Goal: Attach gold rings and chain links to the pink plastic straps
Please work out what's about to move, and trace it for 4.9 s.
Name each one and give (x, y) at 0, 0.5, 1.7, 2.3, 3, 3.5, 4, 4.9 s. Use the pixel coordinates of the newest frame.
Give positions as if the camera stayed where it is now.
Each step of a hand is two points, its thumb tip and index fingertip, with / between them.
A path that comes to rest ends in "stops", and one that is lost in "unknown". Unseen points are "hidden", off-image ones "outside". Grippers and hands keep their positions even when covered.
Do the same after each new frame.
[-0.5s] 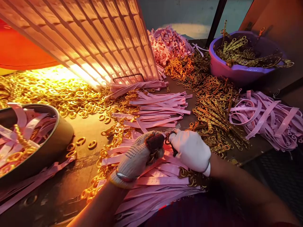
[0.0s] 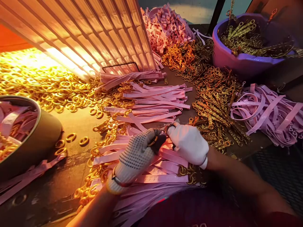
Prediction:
pink plastic strap: (138, 124) (137, 125) (139, 133) (139, 133) hidden hidden hidden hidden
pink plastic strap: hidden hidden (144, 126) (144, 126) (144, 126) (144, 126) (144, 126) (140, 119)
gold chain link piece: (168, 130) (167, 130) (200, 134) hidden hidden hidden hidden hidden
gold chain link piece: hidden hidden hidden hidden (205, 112) (170, 145) (172, 148) (197, 119)
handful of gold rings: hidden hidden hidden (155, 154) (154, 182) (156, 183) (155, 177) (154, 167)
right hand: (174, 133)/(173, 135) (175, 133)/(172, 134) (207, 108)/(206, 108) (211, 111)/(207, 112) (213, 115)/(208, 114) (185, 145)/(172, 141) (174, 160)/(177, 151) (203, 127)/(195, 120)

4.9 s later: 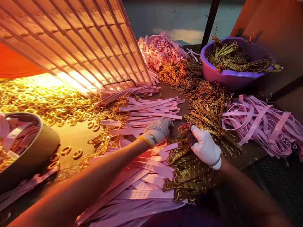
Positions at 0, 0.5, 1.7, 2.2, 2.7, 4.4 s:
pink plastic strap: (134, 132) (134, 137) (135, 151) hidden hidden hidden
gold chain link piece: (185, 131) (159, 146) (177, 153) hidden hidden hidden
handful of gold rings: (136, 182) (136, 176) hidden hidden hidden hidden
left hand: (172, 130)/(171, 131) (155, 151)/(151, 159) unknown
right hand: (191, 139)/(183, 132) (169, 153)/(165, 150) (180, 161)/(178, 159) (208, 133)/(202, 133) unknown

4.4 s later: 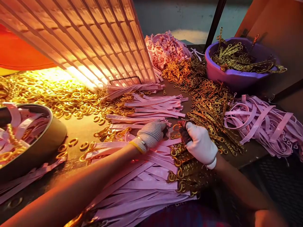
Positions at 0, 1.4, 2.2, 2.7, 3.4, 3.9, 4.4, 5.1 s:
pink plastic strap: (133, 126) (130, 131) (135, 130) (132, 145) hidden hidden hidden hidden
gold chain link piece: hidden (158, 138) (158, 145) (179, 152) hidden hidden hidden hidden
gold chain link piece: hidden hidden hidden hidden (198, 131) (182, 129) (162, 129) (171, 163)
handful of gold rings: hidden hidden hidden hidden (145, 153) (143, 162) (142, 165) (141, 169)
left hand: (166, 133)/(168, 132) (154, 147)/(154, 158) (154, 152)/(155, 160) unknown

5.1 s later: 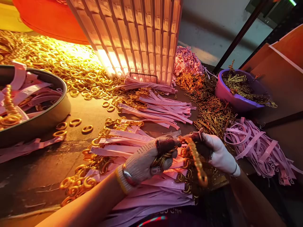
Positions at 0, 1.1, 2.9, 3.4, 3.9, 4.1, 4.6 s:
pink plastic strap: (151, 120) (151, 120) (151, 120) (143, 122) (164, 132) (161, 137) (152, 129)
gold chain link piece: (196, 159) (185, 149) (171, 159) (207, 124) (188, 144) (173, 137) (168, 143)
handful of gold rings: (161, 161) (159, 163) hidden hidden hidden (153, 153) hidden
right hand: (193, 151)/(185, 141) (183, 142)/(182, 133) (171, 169)/(175, 165) (211, 125)/(203, 120) (193, 139)/(188, 138) (180, 150)/(175, 145) (173, 148)/(172, 151)

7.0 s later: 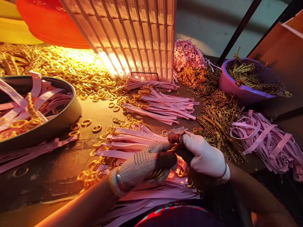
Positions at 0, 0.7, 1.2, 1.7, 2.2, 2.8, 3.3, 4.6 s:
pink plastic strap: hidden hidden hidden hidden hidden (164, 117) (147, 115) (154, 122)
gold chain link piece: (176, 145) (184, 148) (186, 149) (173, 150) (174, 146) (178, 132) (193, 126) (174, 133)
handful of gold rings: (155, 173) (152, 174) (149, 175) (153, 174) (159, 159) (165, 143) hidden hidden
right hand: (181, 153)/(170, 143) (177, 153)/(171, 142) (175, 140)/(176, 132) (180, 165)/(166, 145) (177, 154)/(177, 150) (182, 137)/(182, 139) (198, 132)/(194, 126) (181, 141)/(177, 137)

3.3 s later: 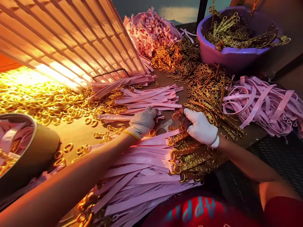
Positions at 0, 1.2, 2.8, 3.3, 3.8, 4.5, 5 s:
pink plastic strap: (125, 120) (122, 130) (139, 143) hidden hidden hidden hidden
gold chain link piece: (178, 117) (157, 132) (190, 138) hidden hidden hidden hidden
gold chain link piece: hidden hidden hidden (187, 106) (187, 106) (160, 124) (173, 113)
gold ring: (152, 132) (152, 132) (152, 132) hidden hidden (158, 124) (169, 112)
left hand: (155, 117)/(157, 114) (147, 135)/(148, 145) unknown
right hand: (183, 122)/(177, 117) (162, 140)/(157, 136) (193, 119)/(193, 120) (190, 101)/(189, 102) (190, 99)/(189, 100) (168, 132)/(163, 129) (171, 114)/(172, 118)

